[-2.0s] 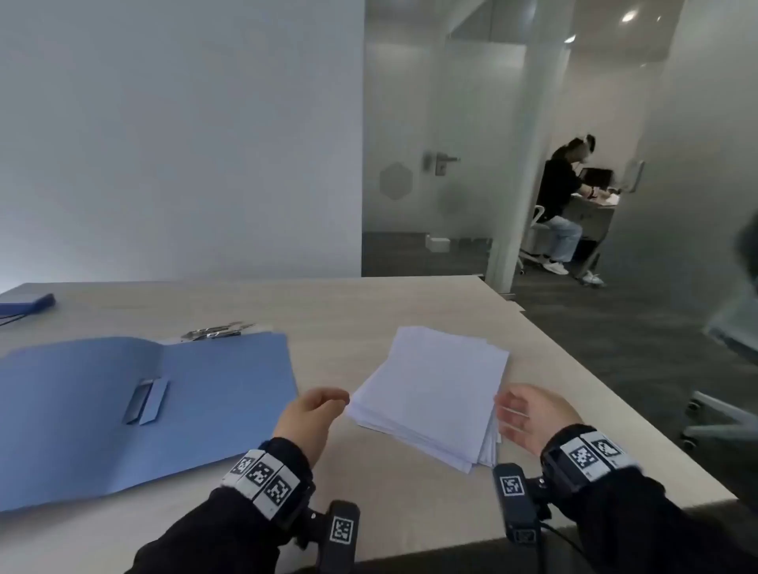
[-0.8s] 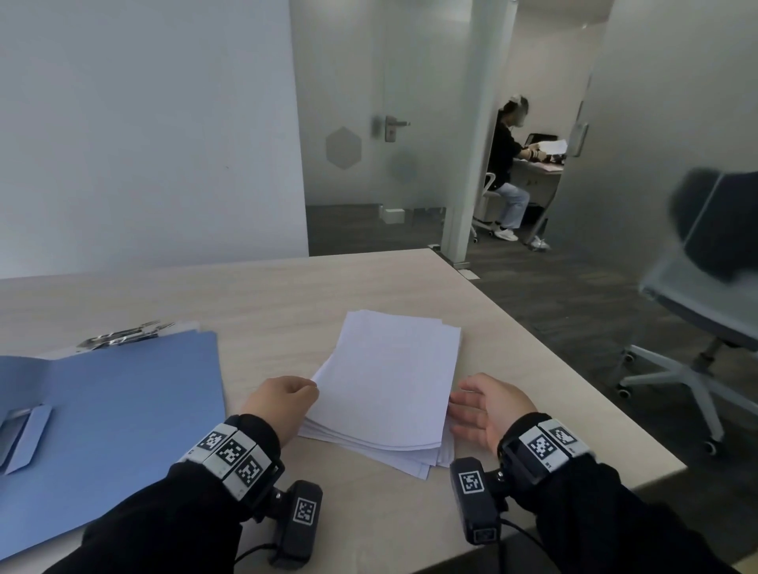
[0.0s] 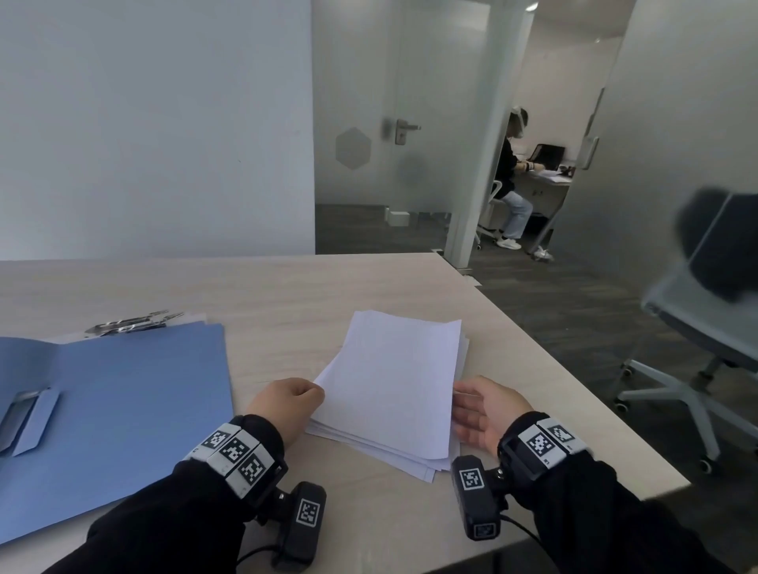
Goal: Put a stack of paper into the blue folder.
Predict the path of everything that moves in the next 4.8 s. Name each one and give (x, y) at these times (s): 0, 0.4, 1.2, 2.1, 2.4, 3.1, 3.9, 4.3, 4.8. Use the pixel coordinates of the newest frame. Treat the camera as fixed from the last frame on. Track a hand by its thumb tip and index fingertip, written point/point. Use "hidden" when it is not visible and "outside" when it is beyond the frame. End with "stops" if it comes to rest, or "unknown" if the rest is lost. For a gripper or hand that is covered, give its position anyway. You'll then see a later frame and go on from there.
stack of white paper: (391, 382) (394, 376) (391, 336) (171, 389) (130, 398) (118, 405) (208, 436) hidden hidden
blue folder: (95, 414) (95, 414) (95, 414) (95, 414) (68, 427) (65, 407) (185, 391) (191, 365) (220, 373)
left hand: (318, 392)/(316, 398) (316, 391)/(323, 400) (319, 353)/(335, 350) outside outside outside (58, 457)/(55, 420) (68, 436)/(59, 392) (36, 378)/(30, 369)
right hand: (459, 389)/(449, 391) (440, 400)/(436, 395) (446, 383)/(430, 366) (253, 401)/(234, 399) (213, 405)/(195, 408) (200, 415)/(185, 412) (226, 393)/(210, 408) (242, 391)/(234, 383) (274, 384)/(259, 363)

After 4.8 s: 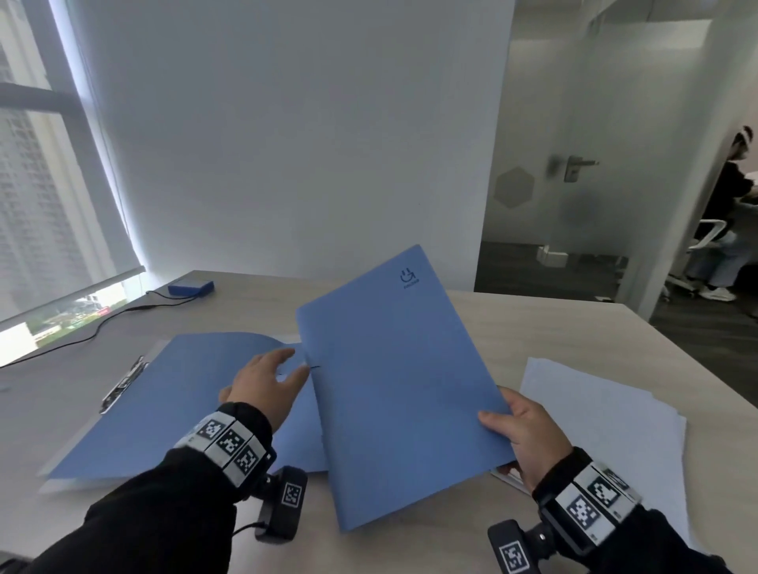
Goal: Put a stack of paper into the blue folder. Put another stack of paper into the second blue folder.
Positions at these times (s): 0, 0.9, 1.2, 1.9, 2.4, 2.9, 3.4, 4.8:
blue folder: (400, 391) (412, 399) (465, 350) (492, 340) stops
stack of white paper: hidden hidden hidden (578, 446) (578, 446) (601, 457) (603, 459) (626, 396)
left hand: (307, 366)/(297, 358) (339, 385)/(346, 381) (343, 405)/(352, 405) (435, 416)/(446, 422) (514, 432)/(529, 416) (537, 452)/(546, 427) (539, 460)/(556, 437) (559, 391)/(578, 391)
right hand: (477, 415)/(463, 391) (501, 414)/(490, 401) (527, 380)/(520, 370) (575, 395)/(561, 398) (716, 480)/(704, 479) (718, 491)/(695, 493) (696, 487)/(693, 496) (711, 463)/(699, 440)

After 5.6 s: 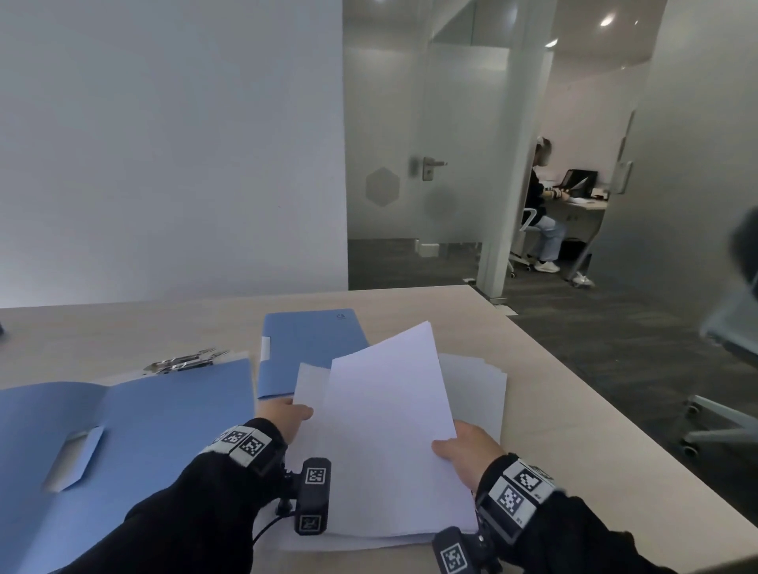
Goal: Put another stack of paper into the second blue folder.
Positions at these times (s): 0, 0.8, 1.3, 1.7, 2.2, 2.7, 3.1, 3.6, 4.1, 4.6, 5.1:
stack of white paper: (385, 438) (401, 341) (418, 377) (360, 362) (231, 404) (167, 432) (158, 432) (155, 439) (167, 445) (159, 452) (191, 510)
blue folder: (101, 456) (101, 456) (101, 456) (101, 456) (101, 456) (85, 466) (85, 467) (56, 461) (76, 451) (78, 450) (196, 437)
left hand: (307, 416)/(310, 418) (331, 340)/(342, 323) (355, 369)/(361, 359) (300, 373)/(310, 370) (33, 466)/(37, 468) outside outside outside outside outside/(12, 517) (23, 514)/(30, 501)
right hand: (435, 445)/(427, 440) (455, 374)/(450, 369) (459, 412)/(450, 398) (422, 411)/(407, 403) (275, 428)/(267, 435) (208, 445)/(203, 451) (197, 435)/(194, 435) (196, 449)/(196, 453) (207, 451)/(206, 454) (199, 459)/(198, 458) (212, 454)/(208, 477)

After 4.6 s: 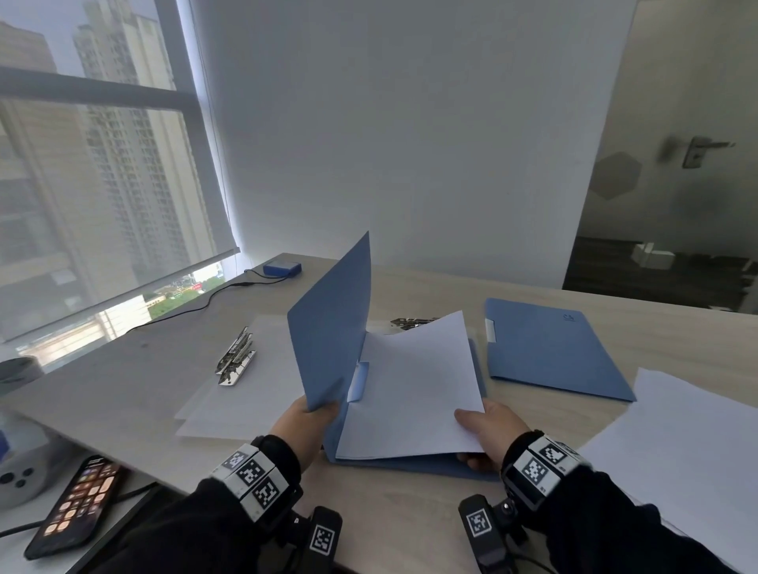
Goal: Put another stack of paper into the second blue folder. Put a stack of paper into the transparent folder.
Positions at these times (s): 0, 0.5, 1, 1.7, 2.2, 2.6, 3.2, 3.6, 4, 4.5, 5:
stack of white paper: (411, 393) (431, 452) (470, 446) hidden hidden hidden hidden hidden hidden hidden hidden
blue folder: (346, 369) (419, 390) (416, 394) (498, 380) (551, 390) (557, 396) (531, 387) (568, 348) (557, 340) (568, 348) (568, 348)
left hand: (340, 405)/(345, 403) (345, 404)/(352, 397) (367, 419)/(363, 391) (424, 401)/(418, 391) (455, 356)/(432, 377) (480, 364)/(487, 379) (469, 369)/(479, 359) (477, 382)/(483, 385) (477, 392)/(485, 392) (585, 427)/(604, 429) (652, 474)/(648, 441)
right hand: (456, 413)/(454, 412) (464, 413)/(462, 432) (486, 403)/(475, 415) (581, 415)/(563, 387) (672, 441)/(648, 408) (674, 451)/(650, 415) (660, 436)/(643, 423) (646, 392)/(634, 377) (635, 363)/(624, 373) outside outside

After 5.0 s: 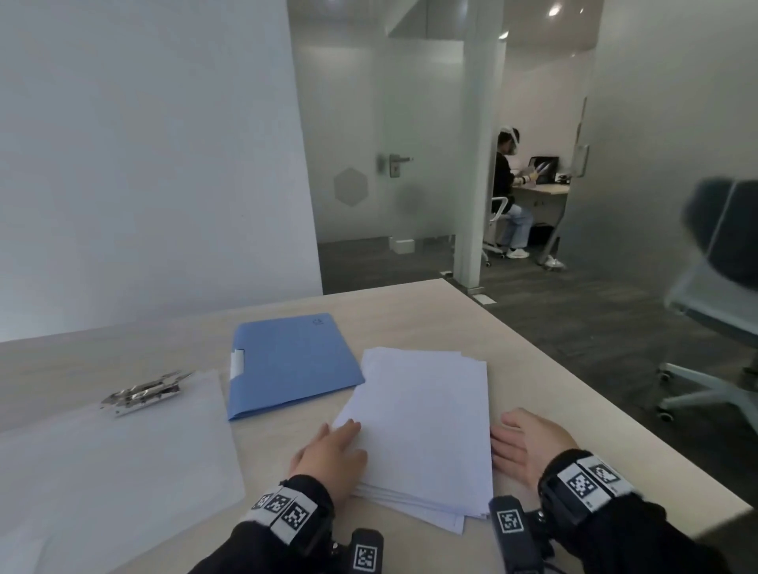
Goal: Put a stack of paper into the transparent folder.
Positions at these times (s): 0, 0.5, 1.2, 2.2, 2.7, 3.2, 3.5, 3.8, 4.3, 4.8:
stack of white paper: (420, 426) (428, 428) (439, 403) (439, 368) (408, 358) (272, 390) (179, 413) (100, 443) outside outside
transparent folder with metal clips: (107, 479) (107, 479) (107, 479) (107, 479) (107, 479) (107, 479) outside outside outside outside
left hand: (361, 449)/(361, 418) (359, 453)/(372, 436) (350, 423)/(340, 396) (380, 422)/(391, 417) (353, 427)/(363, 429) (83, 492)/(95, 497) outside outside outside outside
right hand: (503, 421)/(493, 422) (494, 430)/(487, 439) (500, 427)/(489, 427) (496, 428)/(482, 410) (467, 415)/(451, 403) (328, 428)/(314, 428) (235, 448)/(219, 452) (154, 477)/(140, 481) (14, 573)/outside outside

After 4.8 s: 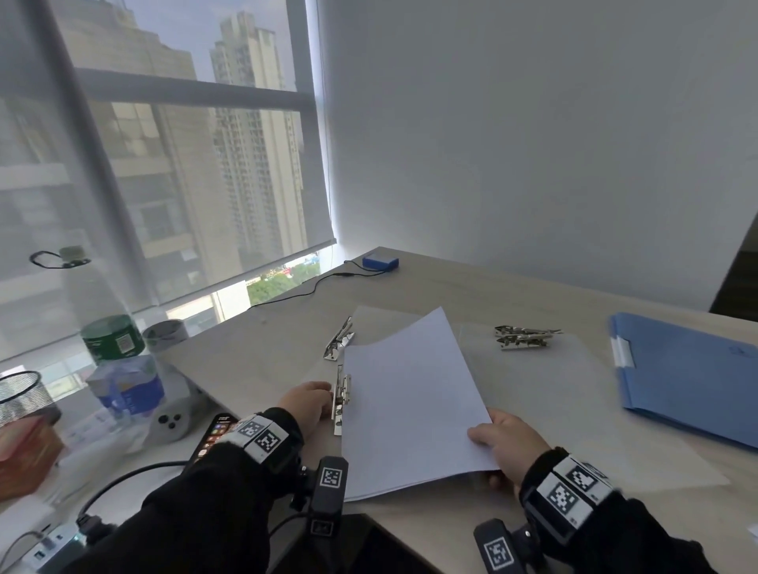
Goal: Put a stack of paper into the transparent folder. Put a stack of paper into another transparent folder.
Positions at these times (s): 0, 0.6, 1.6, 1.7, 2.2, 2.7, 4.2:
transparent folder with metal clips: (491, 420) (489, 415) (494, 418) (493, 417) (494, 418) (492, 439) (575, 434)
left hand: (324, 408)/(340, 395) (329, 378)/(335, 364) (339, 429)/(335, 405) (341, 431)/(332, 401) (339, 425)/(332, 396) (409, 400)/(416, 394) outside
right hand: (471, 431)/(460, 424) (469, 440)/(458, 430) (468, 440)/(459, 431) (470, 439)/(459, 432) (471, 434)/(462, 426) (454, 452)/(441, 443) outside

